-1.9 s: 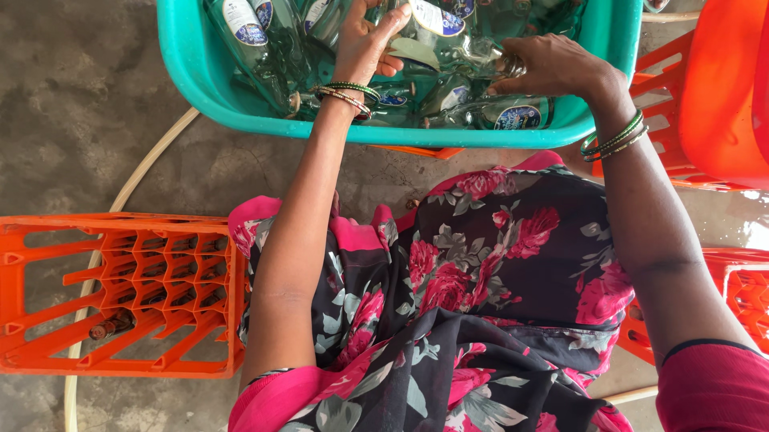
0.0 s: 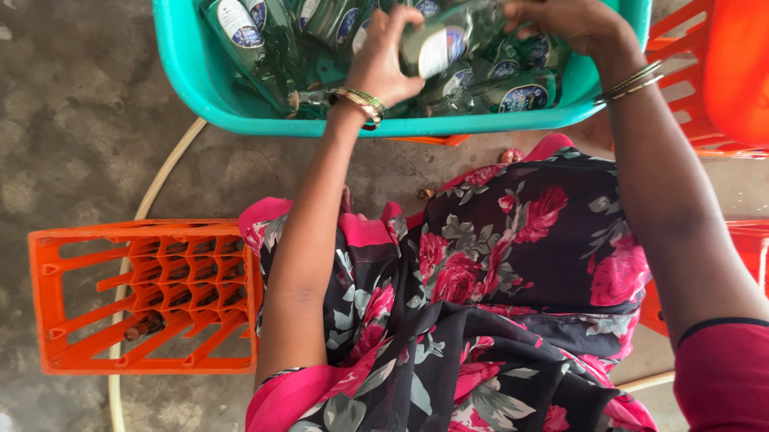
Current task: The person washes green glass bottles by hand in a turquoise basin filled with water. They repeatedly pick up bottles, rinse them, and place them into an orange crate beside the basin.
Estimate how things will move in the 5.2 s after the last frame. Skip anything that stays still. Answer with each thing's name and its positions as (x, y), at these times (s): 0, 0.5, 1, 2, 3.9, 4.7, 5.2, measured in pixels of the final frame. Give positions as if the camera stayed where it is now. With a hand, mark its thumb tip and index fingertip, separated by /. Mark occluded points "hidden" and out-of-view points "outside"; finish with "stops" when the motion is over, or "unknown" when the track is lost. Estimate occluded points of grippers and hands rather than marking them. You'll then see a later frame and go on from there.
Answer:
green glass bottle with blue and white label: (454, 36) (474, 43) (470, 41) (468, 43) outside outside outside
left hand: (419, 75)/(417, 22) (428, 82)/(438, 39) (428, 80)/(423, 40) (423, 86)/(413, 42) (407, 32)/outside outside outside
right hand: (507, 11)/(502, 11) (509, 51)/(510, 9) (509, 41)/outside (513, 40)/(515, 4) outside outside outside

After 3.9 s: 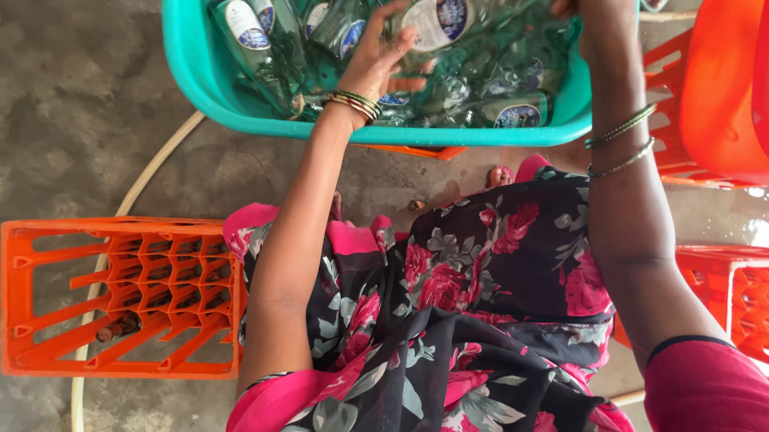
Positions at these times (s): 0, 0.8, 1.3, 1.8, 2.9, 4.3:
green glass bottle with blue and white label: (463, 17) outside (443, 13) (438, 22) (425, 28) (416, 8)
left hand: (408, 45)/(403, 8) (378, 1)/outside outside/(374, 1) (379, 4)/(376, 21) outside outside/(362, 1)
right hand: outside outside outside outside outside (468, 51)/(484, 4)

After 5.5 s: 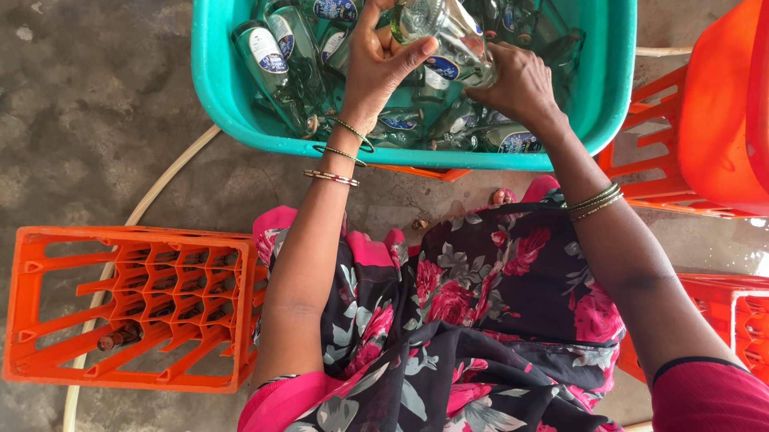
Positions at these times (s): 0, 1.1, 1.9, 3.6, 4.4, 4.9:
green glass bottle with blue and white label: (447, 43) (385, 52) (370, 43) (353, 28) (370, 45) (350, 49)
left hand: (432, 44)/outside (345, 17)/(345, 12) (300, 32)/(329, 34) (303, 31)/(304, 17) (303, 22)/(305, 19) (300, 35)/(314, 49)
right hand: (469, 93)/(481, 55) (506, 29)/(490, 36) (498, 16)/(478, 23) unknown

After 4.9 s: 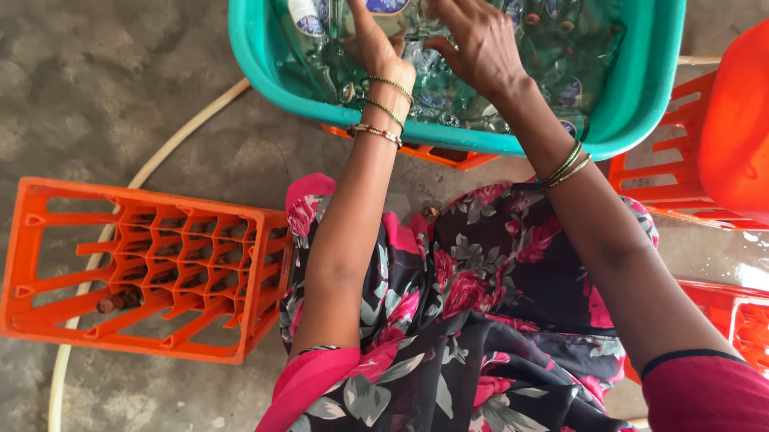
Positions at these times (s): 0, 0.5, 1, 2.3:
green glass bottle with blue and white label: (402, 12) (411, 7) (437, 13) (502, 28)
left hand: outside/(357, 12) outside/(350, 6) outside/(376, 10) outside
right hand: (425, 45)/(434, 12) (484, 60)/(502, 63) unknown

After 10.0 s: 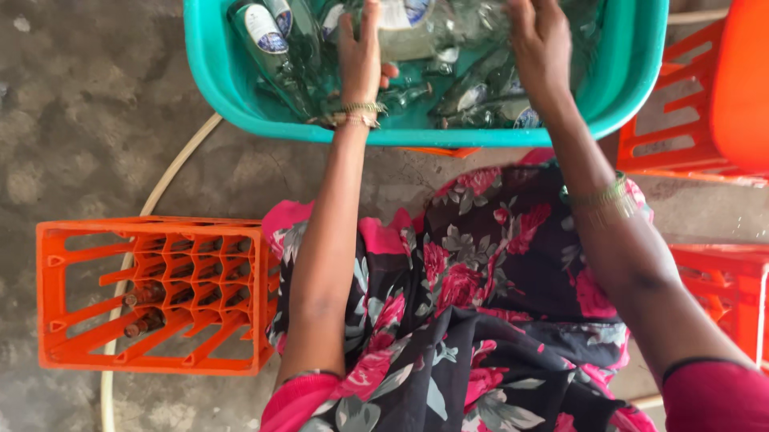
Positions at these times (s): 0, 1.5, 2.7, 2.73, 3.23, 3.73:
green glass bottle with blue and white label: (435, 24) (427, 8) (444, 9) stops
left hand: outside/(364, 5) (381, 1)/outside outside stops
right hand: outside/(536, 6) (514, 15)/(524, 11) (501, 42)/(516, 6) stops

